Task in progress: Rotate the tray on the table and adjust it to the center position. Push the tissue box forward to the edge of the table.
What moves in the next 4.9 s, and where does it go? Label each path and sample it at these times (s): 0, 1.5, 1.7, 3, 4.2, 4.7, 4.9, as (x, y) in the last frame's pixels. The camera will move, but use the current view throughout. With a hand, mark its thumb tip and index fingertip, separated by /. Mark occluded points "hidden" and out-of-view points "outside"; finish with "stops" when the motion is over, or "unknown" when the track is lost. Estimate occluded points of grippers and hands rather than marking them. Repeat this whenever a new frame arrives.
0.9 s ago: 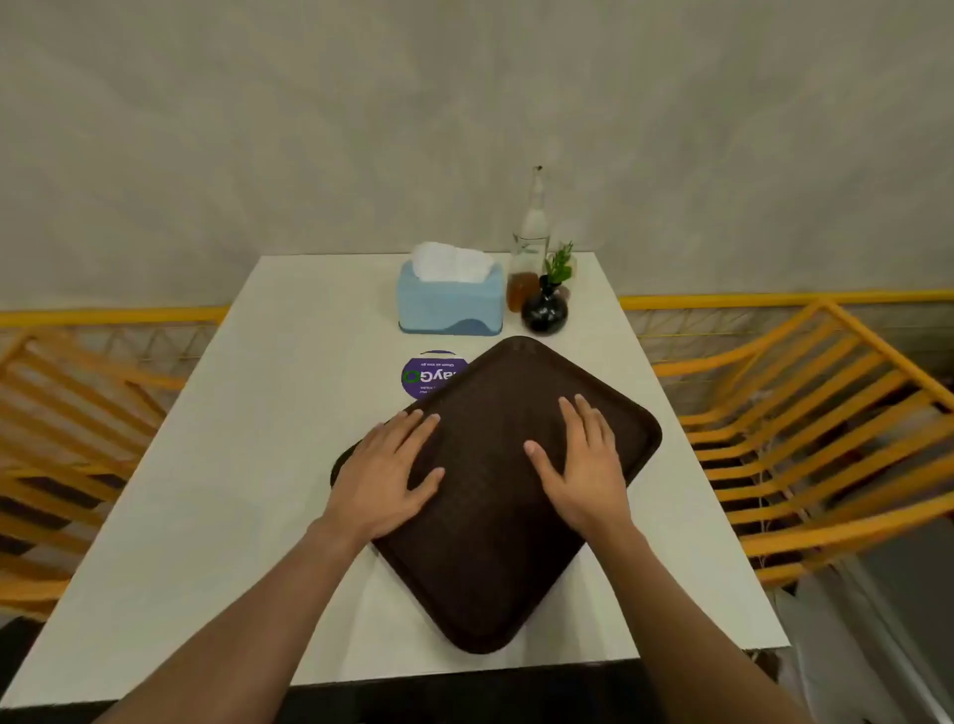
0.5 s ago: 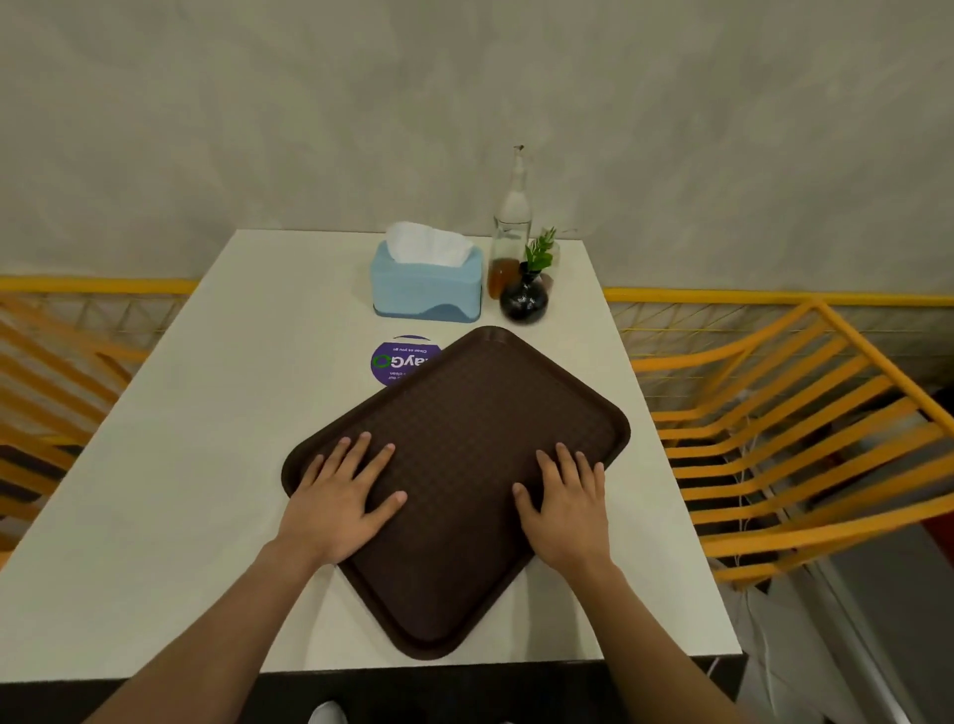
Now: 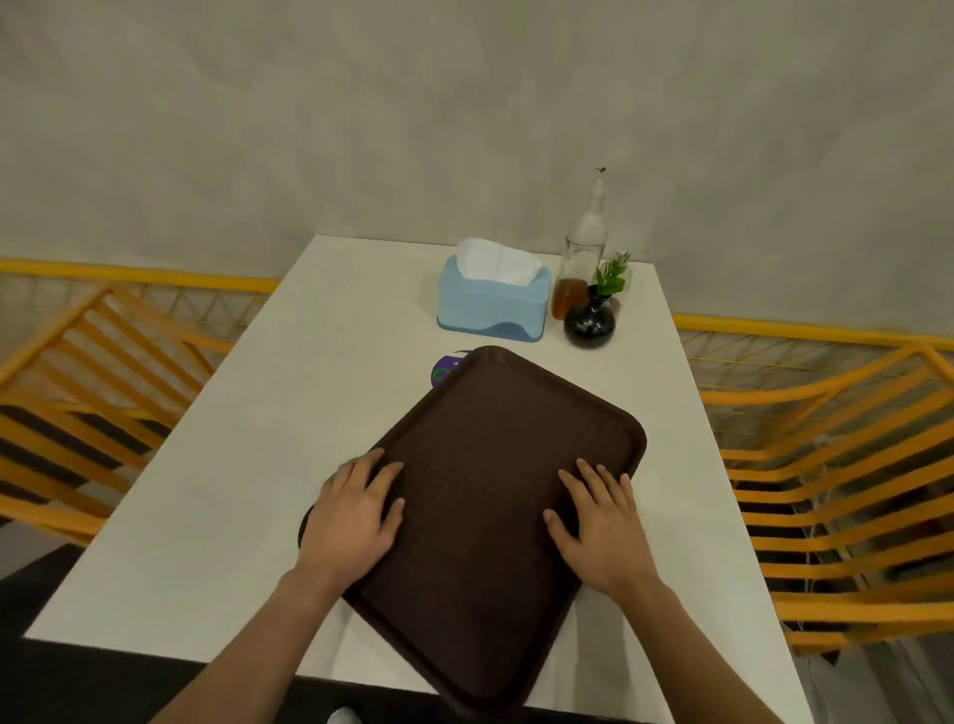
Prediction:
dark brown tray: (477, 511) (350, 449) (333, 438) (307, 440) (306, 411) stops
left hand: (400, 500)/(395, 465) (227, 461)/(224, 428) (210, 453)/(208, 421) (185, 457)/(187, 419) (204, 429)/(205, 390) (379, 343)/(385, 302) (429, 317)/(416, 268)
right hand: (548, 506)/(563, 468) (428, 439)/(452, 411) (411, 426)/(435, 395) (365, 457)/(408, 420) (381, 448)/(420, 428) (503, 363)/(519, 339) (504, 346)/(538, 311)

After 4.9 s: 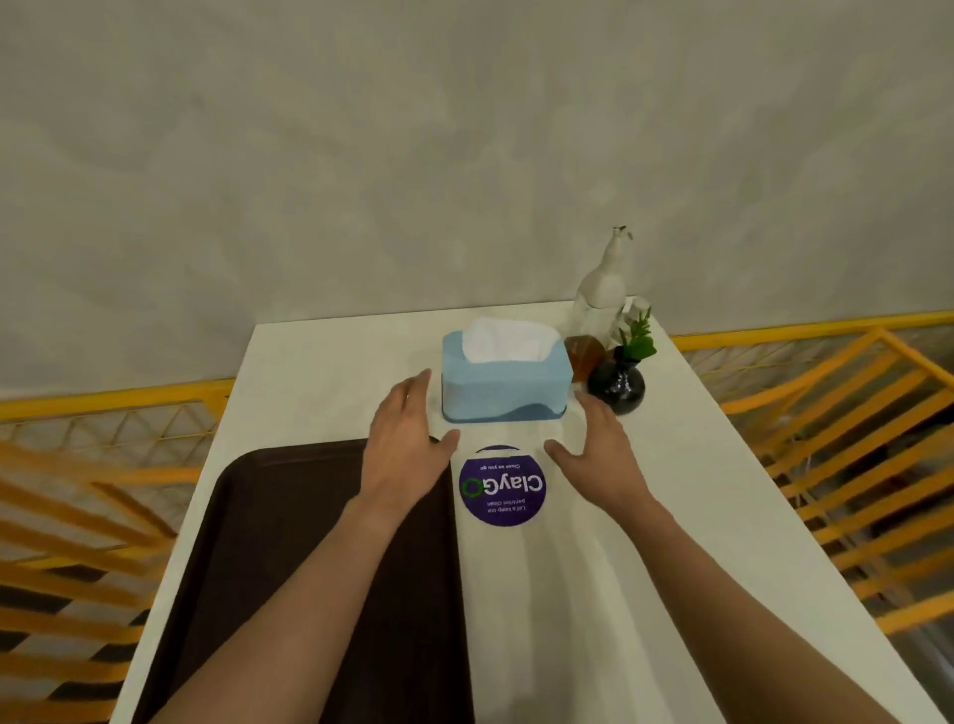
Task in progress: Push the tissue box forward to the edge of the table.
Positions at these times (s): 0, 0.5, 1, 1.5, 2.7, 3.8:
light blue tissue box: (505, 376) (504, 374) (505, 373) (402, 347) (288, 363) (301, 319)
left hand: (455, 432)/(424, 373) (480, 417)/(427, 364) (479, 408)/(450, 379) (368, 388)/(338, 355) (247, 399)/(222, 364) (261, 356)/(244, 345)
right hand: (544, 443)/(573, 394) (539, 419)/(575, 370) (539, 404)/(561, 367) (438, 381)/(466, 339) (313, 393)/(346, 353) (331, 345)/(348, 331)

